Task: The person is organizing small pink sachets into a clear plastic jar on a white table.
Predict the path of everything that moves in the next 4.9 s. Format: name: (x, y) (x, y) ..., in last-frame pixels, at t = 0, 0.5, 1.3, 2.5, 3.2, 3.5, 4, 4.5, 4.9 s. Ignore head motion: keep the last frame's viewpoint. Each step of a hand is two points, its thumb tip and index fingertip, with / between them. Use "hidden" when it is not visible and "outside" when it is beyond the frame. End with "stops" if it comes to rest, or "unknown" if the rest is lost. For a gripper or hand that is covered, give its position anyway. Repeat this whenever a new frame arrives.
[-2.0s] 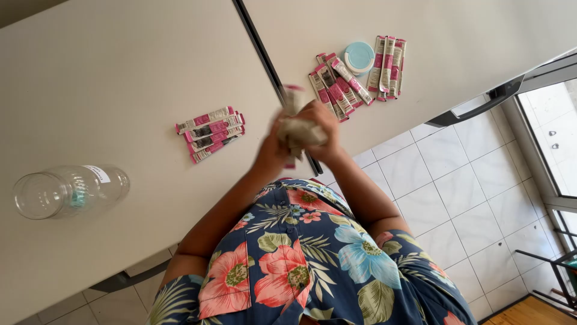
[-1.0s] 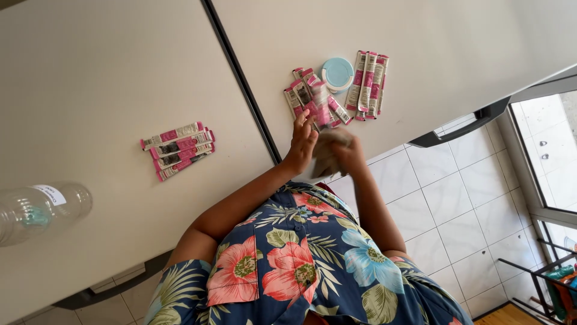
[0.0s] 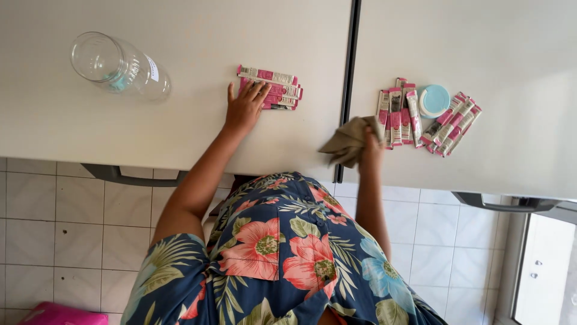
olive-beige cloth: (350, 140) (327, 138) (348, 116) (328, 132) (317, 134) (350, 145) (322, 133) (332, 152) (337, 160)
pink and white sachet: hidden hidden (355, 132) (333, 106) (338, 99) (334, 110) (337, 105) (336, 104) (356, 116)
left hand: (261, 104)/(271, 86) (265, 102)/(271, 95) (325, 141)/(338, 129) (309, 106)/(320, 112) (318, 97)/(318, 101) (312, 95)/(326, 94) (310, 94)/(321, 102) (312, 99)/(316, 108) (332, 104)/(333, 108)
right hand: (368, 126)/(368, 124) (320, 140)/(326, 125) (349, 105)/(360, 99) (317, 136)/(326, 119) (310, 136)/(318, 116) (352, 148)/(358, 134) (309, 133)/(323, 118) (324, 149)/(330, 147) (329, 166)/(329, 160)

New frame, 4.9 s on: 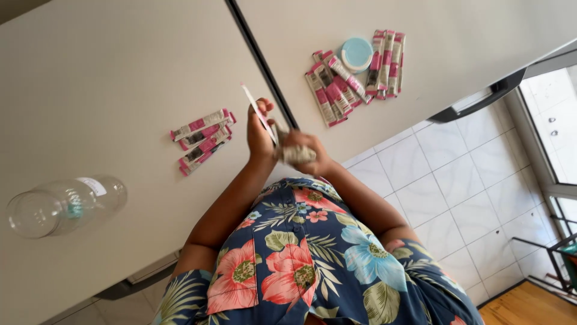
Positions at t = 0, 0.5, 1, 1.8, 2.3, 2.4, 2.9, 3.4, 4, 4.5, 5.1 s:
olive-beige cloth: (294, 152) (315, 143) (352, 107) (371, 103) (255, 104) (246, 123) (236, 167) (267, 141) (299, 92) (255, 140) (278, 140)
pink and white sachet: (260, 116) (296, 104) (334, 61) (379, 46) stops
pink and white sachet: (199, 124) (199, 124) (199, 124) (158, 138) (206, 139) (194, 154) (126, 149) (221, 115) (261, 132) (200, 107) (227, 118)
left hand: (260, 111)/(263, 113) (305, 111)/(317, 103) (201, 139)/(192, 123) (185, 131)/(186, 124) (240, 143)/(248, 127) (224, 146)/(243, 146) (164, 140)/(172, 118) (229, 118)/(242, 114) (266, 127)/(276, 119) (200, 107)/(205, 88) (235, 108)/(244, 100)
right hand: (291, 160)/(288, 156) (308, 148)/(302, 137) (359, 98)/(362, 95) (377, 94)/(376, 83) (247, 105)/(257, 83) (237, 116)/(233, 128) (228, 181)/(216, 163) (257, 142)/(258, 129) (302, 87)/(301, 78) (248, 151)/(245, 138) (271, 137)/(271, 128)

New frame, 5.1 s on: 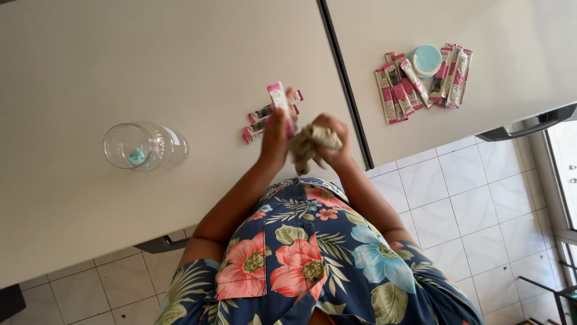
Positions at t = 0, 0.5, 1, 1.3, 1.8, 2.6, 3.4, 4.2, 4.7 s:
olive-beige cloth: (316, 143) (304, 127) (310, 148) (319, 127) (323, 143) (412, 101) (377, 142) (292, 109) (287, 142)
pink and white sachet: (283, 114) (293, 132) (290, 112) (309, 125) (316, 113) (446, 83) (424, 71) stops
pink and white sachet: hidden hidden hidden hidden hidden hidden (248, 111) (268, 139) (266, 136)
left hand: (283, 103)/(291, 96) (289, 132)/(284, 112) (281, 109)/(284, 98) (291, 108)/(304, 115) (301, 105)/(319, 97) (227, 150)/(220, 123) (230, 129)/(233, 121) (259, 145)/(271, 164) (258, 129)/(274, 138)
right hand: (310, 139)/(311, 130) (294, 132)/(303, 114) (295, 153)/(302, 142) (308, 128)/(313, 121) (318, 150)/(316, 136) (405, 102)/(410, 105) (385, 127)/(388, 120) (283, 105)/(289, 90) (278, 141)/(281, 126)

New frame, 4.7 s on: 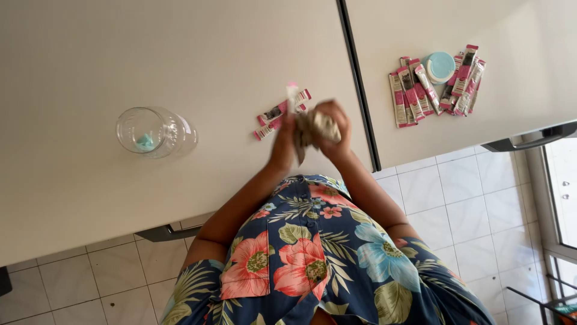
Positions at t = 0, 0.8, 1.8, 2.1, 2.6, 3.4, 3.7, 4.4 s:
olive-beige cloth: (317, 128) (338, 117) (337, 128) (315, 157) (329, 120) (349, 125) (346, 130) (363, 90)
pink and white sachet: (295, 122) (332, 138) (306, 106) (295, 103) (310, 123) (218, 113) stops
pink and white sachet: (283, 107) (283, 107) (283, 107) (283, 107) (283, 107) (285, 104) (288, 102) (332, 121)
left hand: (287, 115)/(302, 125) (320, 134)/(324, 150) (292, 99)/(309, 89) (282, 101)/(296, 85) (315, 120)/(318, 137) (285, 119)/(279, 104) (283, 115)/(283, 104) (323, 135)/(330, 115)
right hand: (309, 127)/(313, 113) (335, 108)/(339, 103) (337, 121)/(343, 114) (301, 160)/(302, 149) (316, 110)/(327, 95) (350, 118)/(352, 112) (348, 121)/(350, 116) (361, 84)/(368, 73)

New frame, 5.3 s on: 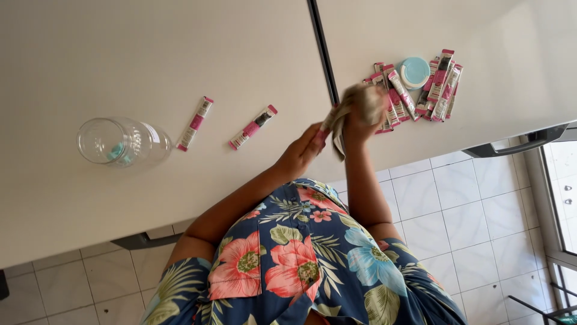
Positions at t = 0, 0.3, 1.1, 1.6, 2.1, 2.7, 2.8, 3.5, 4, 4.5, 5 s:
olive-beige cloth: (359, 107) (324, 131) (318, 97) (274, 150) (331, 127) (302, 125) (333, 100) (305, 146) (335, 89) (330, 85) (288, 100)
pink and white sachet: (325, 132) (311, 119) (300, 117) (227, 107) (201, 129) stops
pink and white sachet: (253, 127) (253, 127) (253, 127) (253, 127) (253, 127) (294, 123) (300, 127) (287, 111) (301, 122) (295, 129) (246, 150)
left hand: (320, 136)/(333, 124) (303, 123)/(313, 110) (304, 124)/(310, 108) (237, 109)/(232, 97) (266, 127)/(260, 114) (300, 143)/(298, 133) (300, 146)/(301, 130) (290, 113)/(294, 99) (300, 123)/(308, 110) (307, 131)/(314, 117) (267, 138)/(283, 139)
right hand: (357, 93)/(373, 91) (321, 117)/(322, 113) (340, 88)/(322, 84) (276, 148)/(270, 138) (344, 111)/(343, 113) (299, 121)/(302, 113) (338, 91)/(334, 99) (298, 148)/(298, 131) (334, 80)/(334, 81) (326, 76)/(347, 62) (285, 95)/(293, 81)

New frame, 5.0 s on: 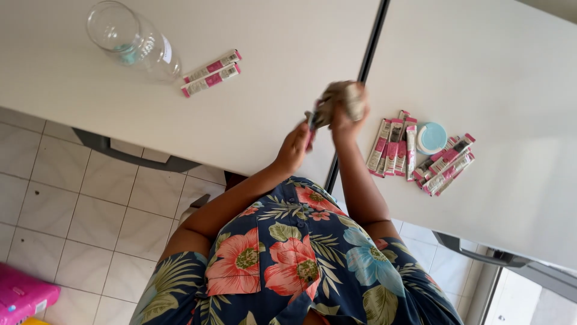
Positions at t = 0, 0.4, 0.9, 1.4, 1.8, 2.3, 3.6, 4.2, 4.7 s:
olive-beige cloth: (343, 101) (321, 128) (288, 126) (354, 123) (354, 123) (372, 118) hidden (351, 153) (340, 134)
clear plastic jar: (135, 42) (135, 42) (135, 42) (135, 42) (224, 58) (254, 61) (414, 194) (324, 128) (241, 118)
pink and white sachet: (312, 131) (285, 146) (273, 136) (263, 127) (288, 116) (313, 123) stops
left hand: (305, 126)/(317, 135) (299, 133)/(309, 142) (280, 133)/(271, 110) (257, 119)/(214, 98) (262, 101)/(203, 70) (264, 99)/(221, 62) (358, 175)/(377, 177) (286, 147)/(293, 106) (217, 140)/(228, 114)
right hand: (338, 95)/(352, 87) (319, 120)/(323, 118) (284, 135)/(300, 100) (310, 117)/(312, 114) (322, 116)/(332, 105) (365, 130)/(378, 127) (343, 172)/(341, 163) (347, 139)/(359, 120) (290, 133)/(292, 111)

